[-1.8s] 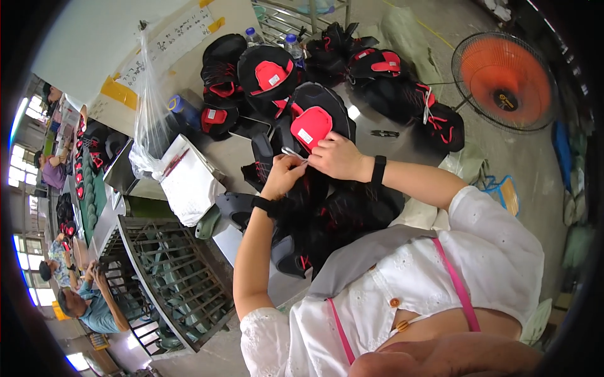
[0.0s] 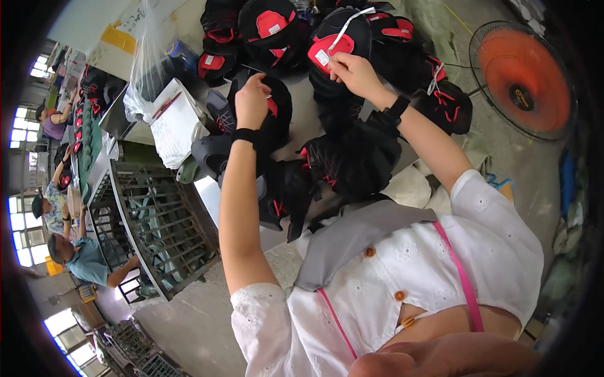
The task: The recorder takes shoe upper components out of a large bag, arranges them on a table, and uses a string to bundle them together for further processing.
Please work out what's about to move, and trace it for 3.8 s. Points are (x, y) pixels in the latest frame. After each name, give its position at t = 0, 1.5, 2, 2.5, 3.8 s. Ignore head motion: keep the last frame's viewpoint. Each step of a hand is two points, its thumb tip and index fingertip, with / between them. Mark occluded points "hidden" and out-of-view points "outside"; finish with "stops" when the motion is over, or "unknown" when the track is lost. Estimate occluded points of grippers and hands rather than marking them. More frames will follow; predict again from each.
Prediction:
stack of black shoe uppers: (340, 58) (292, 58) stops
white string: (345, 25) (312, 131) (372, 174) hidden hidden
white string: (253, 69) (282, 92) (292, 143) (254, 139) (254, 139)
left hand: (261, 82)/(264, 76) (279, 109)/(277, 96) (270, 108)/(274, 105) (289, 175)/(277, 156) (238, 133)/(212, 129)
right hand: (330, 63)/(332, 70) (287, 114)/(289, 118) (320, 188)/(320, 183) (363, 189)/(360, 141) (392, 146)/(406, 109)

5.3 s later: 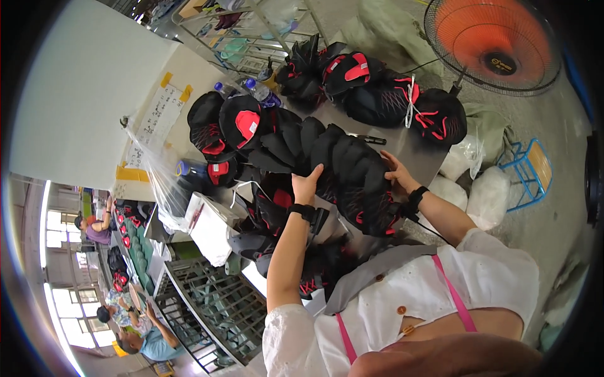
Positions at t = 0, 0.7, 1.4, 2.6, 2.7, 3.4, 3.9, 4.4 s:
stack of black shoe uppers: (326, 165) (245, 280) (270, 359) (241, 375) outside (193, 348) (160, 298) (129, 283)
stack of grey-toed black shoe uppers: (297, 262) (291, 260) (286, 258) (300, 227) (300, 227) (300, 227) (300, 227) hidden
left hand: (322, 166)/(305, 158) (248, 282)/(229, 274) (294, 353)/(283, 347) (263, 366)/(260, 362) (259, 372)/(256, 367) (212, 344)/(206, 342) (170, 301)/(173, 298) (153, 289)/(153, 287)
right hand: (384, 178)/(381, 152) (311, 298)/(292, 266) (340, 277)/(335, 275) (288, 365)/(271, 351) (278, 372)/(261, 359) (218, 346)/(197, 325) (161, 292)/(155, 273) (149, 276)/(142, 273)

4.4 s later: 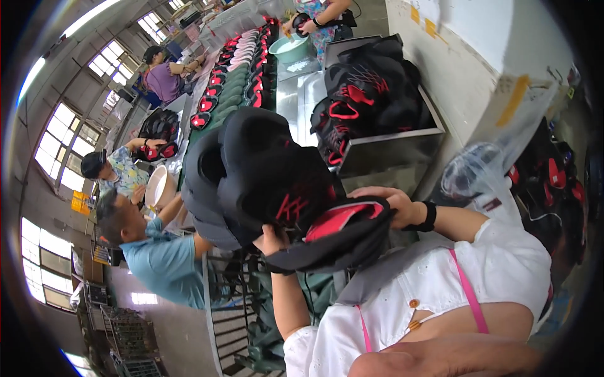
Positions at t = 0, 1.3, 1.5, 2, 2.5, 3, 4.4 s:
stack of black shoe uppers: (274, 193) (305, 111) (307, 109) (313, 107) (309, 111) (306, 111) hidden
white string: hidden hidden hidden hidden (320, 155) hidden (543, 269)
left hand: (272, 227)/(270, 220) (282, 112)/(285, 111) (288, 117)/(290, 119) (289, 116)/(285, 108) (309, 152)/(307, 125) (312, 155)/(308, 137) (537, 219)/(535, 216)
right hand: (371, 223)/(369, 208) (315, 127)/(327, 116) (316, 125)/(327, 116) (315, 123)/(325, 116) (343, 153)/(340, 140) (418, 216)/(416, 208) (550, 273)/(552, 273)

